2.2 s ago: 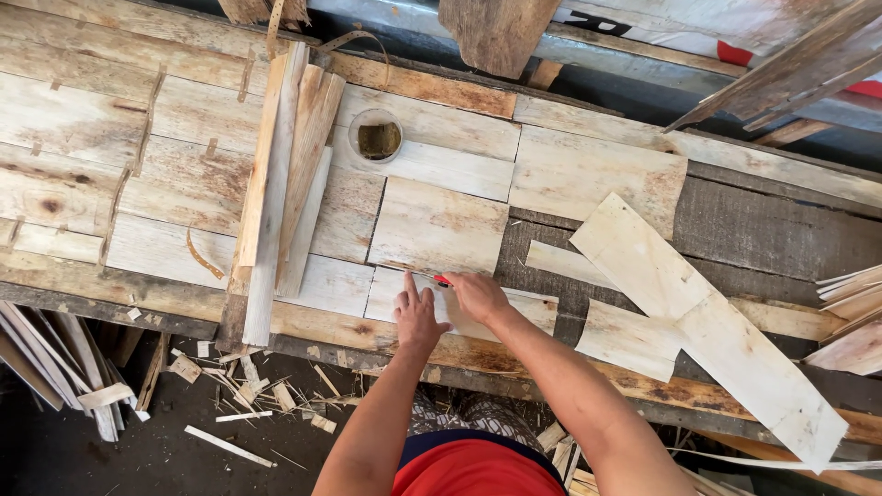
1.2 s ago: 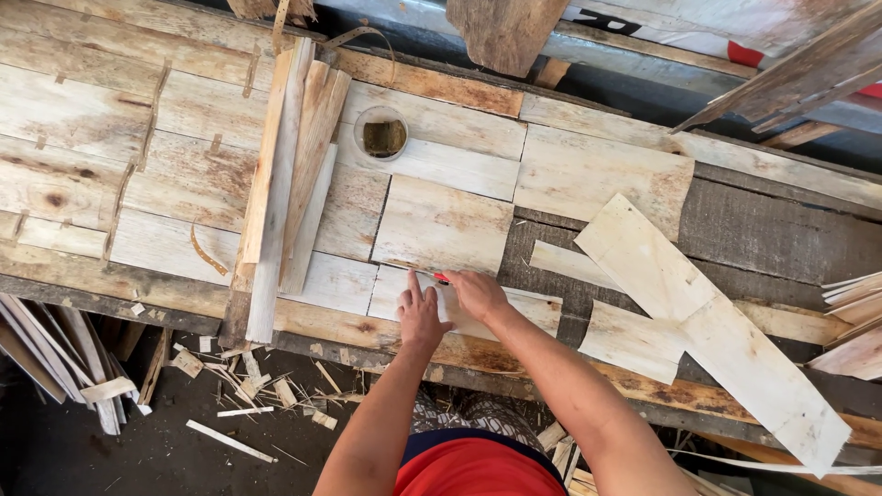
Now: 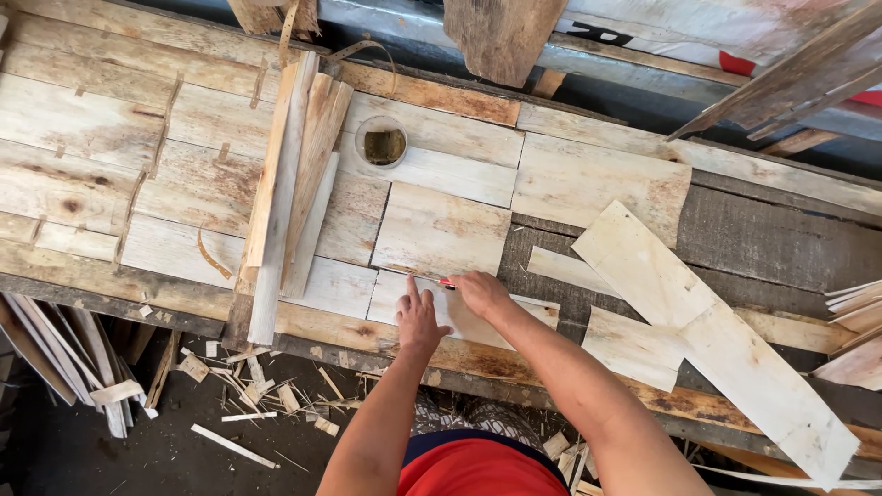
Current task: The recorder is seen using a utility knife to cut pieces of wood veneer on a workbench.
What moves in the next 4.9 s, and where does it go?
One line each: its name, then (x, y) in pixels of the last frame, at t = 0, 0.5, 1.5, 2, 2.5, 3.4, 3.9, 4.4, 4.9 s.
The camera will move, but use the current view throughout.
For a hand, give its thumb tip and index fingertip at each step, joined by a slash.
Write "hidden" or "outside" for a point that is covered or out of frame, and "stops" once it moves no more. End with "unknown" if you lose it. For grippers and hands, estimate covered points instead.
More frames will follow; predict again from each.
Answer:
red utility knife: (446, 282) (448, 285) (460, 287) (489, 294) (488, 286) (524, 366) (559, 348) stops
thin veneer sliver: hidden hidden hidden hidden hidden (484, 361) (477, 415) hidden hidden
left hand: (450, 334)/(423, 294) (450, 337)/(419, 281) (445, 335)/(416, 279) (446, 334)/(417, 278) (443, 331)/(414, 276) (409, 307)/(425, 293) (437, 335)/(426, 297) (445, 338)/(433, 301) (447, 340)/(431, 300)
right hand: (457, 286)/(453, 286) (470, 291)/(454, 281) (472, 289)/(476, 296) (505, 298)/(504, 301) (489, 297)/(496, 294) (524, 385)/(527, 382) (542, 350)/(557, 361) (544, 343)/(562, 346) (545, 348)/(569, 349)

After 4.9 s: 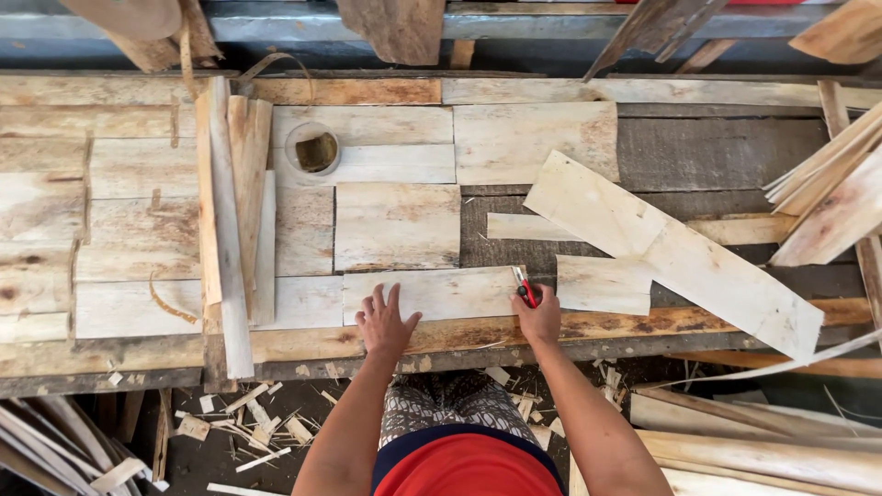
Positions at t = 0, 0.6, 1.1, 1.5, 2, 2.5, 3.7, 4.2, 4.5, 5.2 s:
red utility knife: (525, 291) (511, 285) (474, 265) (462, 253) (467, 244) (464, 237) stops
left hand: (420, 316)/(394, 284) (413, 311)/(392, 285) (402, 316)/(382, 280) (404, 318)/(382, 263) stops
right hand: (511, 294)/(533, 289) (501, 290)/(513, 297) (464, 274)/(472, 271) (456, 262)/(464, 249) (454, 253)/(462, 255) (453, 249)/(457, 241) (451, 245)/(454, 237) (450, 247)/(454, 238) (448, 246)/(454, 240) (449, 250)/(458, 246)

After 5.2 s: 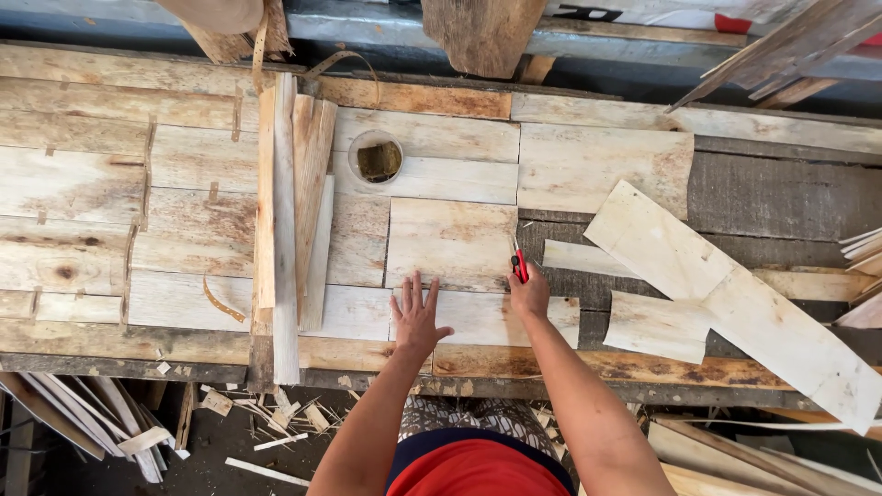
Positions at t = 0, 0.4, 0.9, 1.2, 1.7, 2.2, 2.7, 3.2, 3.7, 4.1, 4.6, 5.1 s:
red utility knife: (520, 265) (508, 262) (448, 256) (434, 243) (443, 248) (435, 243) (429, 240) (416, 238) (403, 235) stops
left hand: (453, 333)/(434, 277) (451, 326)/(438, 275) (442, 324)/(432, 279) (431, 304)/(430, 281) (388, 267)/(396, 237) (377, 267)/(388, 236) (376, 261)/(385, 226) (380, 261)/(387, 227) (381, 264)/(385, 223) stops
right hand: (508, 273)/(517, 269) (503, 267)/(502, 263) (446, 264)/(448, 257) (432, 251)/(433, 240) (439, 254)/(445, 241) (431, 250)/(438, 235) (426, 248)/(430, 237) (415, 254)/(427, 229) (399, 258)/(416, 223) (393, 258)/(415, 222) (409, 248)/(428, 220) (403, 252)/(421, 219)

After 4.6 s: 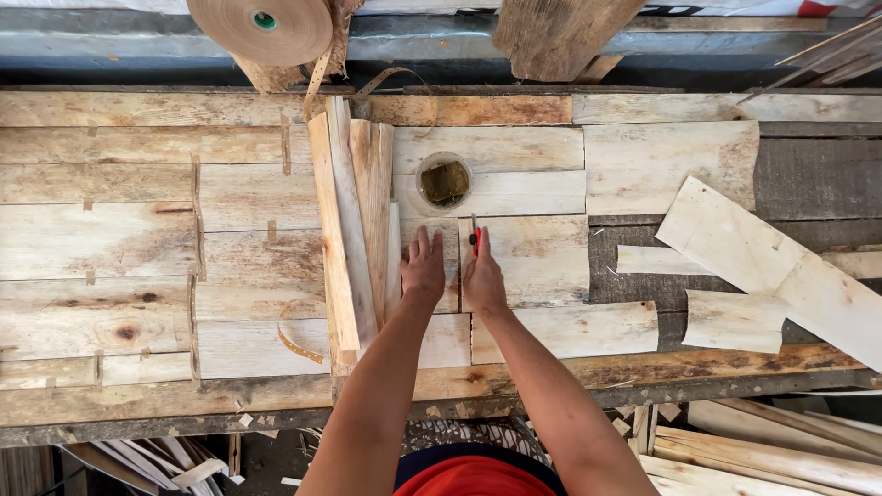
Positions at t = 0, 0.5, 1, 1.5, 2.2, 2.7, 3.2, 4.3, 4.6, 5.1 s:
red utility knife: (475, 240) (470, 242) (460, 241) (457, 240) (456, 242) (455, 242) (455, 243) (456, 242) (456, 241) (525, 243)
right hand: (474, 259)/(491, 227) (468, 265)/(485, 227) (456, 275)/(474, 226) (457, 270)/(472, 225) (454, 269)/(471, 227) (454, 270)/(468, 226) (454, 270)/(467, 227) (454, 271)/(469, 227) (454, 270)/(469, 228) (516, 251)/(522, 244)

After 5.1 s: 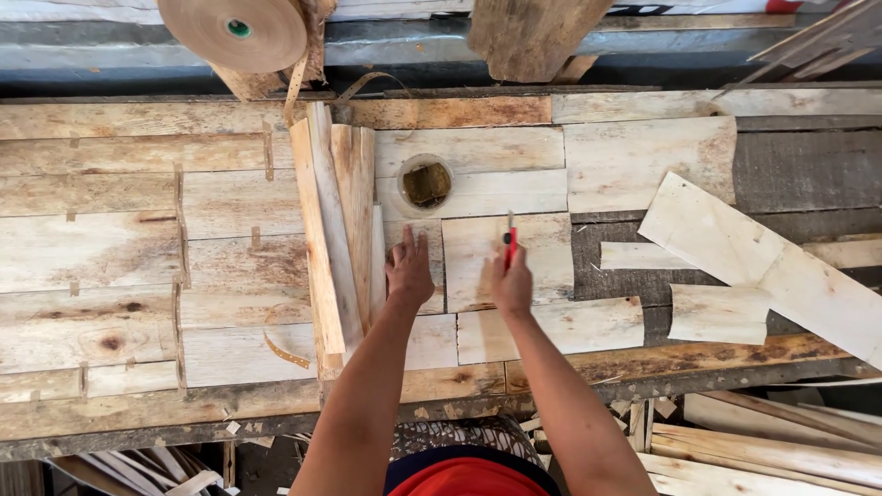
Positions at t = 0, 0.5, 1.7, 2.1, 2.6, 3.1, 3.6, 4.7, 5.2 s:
red utility knife: (510, 244) (561, 253) (540, 252) (536, 252) (533, 257) (524, 282) (549, 304) (713, 274) (724, 269)
narrow veneer strip: (679, 259) (679, 259) (679, 259) (679, 259) (679, 259) (679, 259) (679, 259) (704, 261) (715, 258)
left hand: (422, 277)/(421, 233) (451, 281)/(440, 238) (449, 279)/(442, 236) (446, 279)/(443, 238) (444, 281)/(440, 241) (457, 289)/(446, 252) (478, 310)/(470, 298) (627, 271)/(623, 240) (606, 258)/(596, 260)
right hand: (501, 252)/(507, 245) (552, 262)/(572, 251) (535, 265)/(546, 258) (534, 265)/(545, 258) (533, 271)/(542, 265) (523, 295)/(540, 279) (543, 311)/(554, 318) (711, 278)/(715, 265) (720, 268)/(742, 249)

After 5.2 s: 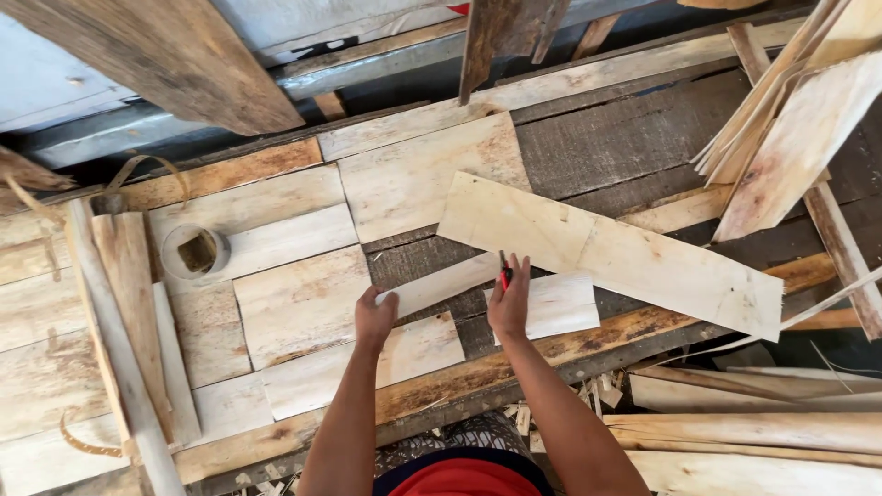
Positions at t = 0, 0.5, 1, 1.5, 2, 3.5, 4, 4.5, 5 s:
red utility knife: (504, 274) (448, 289) (369, 314) (361, 327) (475, 308) (557, 252) (555, 214) (522, 219) (426, 256)
narrow veneer strip: (482, 269) (373, 313) (313, 324) (252, 296) (267, 284) stops
short rectangular veneer piece: (546, 306) (546, 306) (546, 306) (546, 306) (535, 313) (490, 348) (495, 355) stops
long wide veneer sheet: (609, 255) (609, 255) (609, 255) (609, 255) (609, 255) (609, 255) (588, 261) (563, 271) (493, 284)
left hand: (394, 295)/(392, 297) (293, 357)/(299, 361) (225, 406)/(232, 410) (237, 390)/(209, 378) (375, 339)/(371, 326) (449, 322)/(447, 322) (456, 291)/(449, 292) (412, 268)/(373, 267) (329, 317)/(293, 328)
right hand: (499, 274)/(515, 252) (436, 290)/(444, 279) (351, 314)/(352, 316) (346, 335)/(345, 333) (462, 309)/(464, 307) (552, 257)/(552, 254) (553, 223)/(561, 201) (522, 221)/(530, 229) (426, 262)/(441, 260)

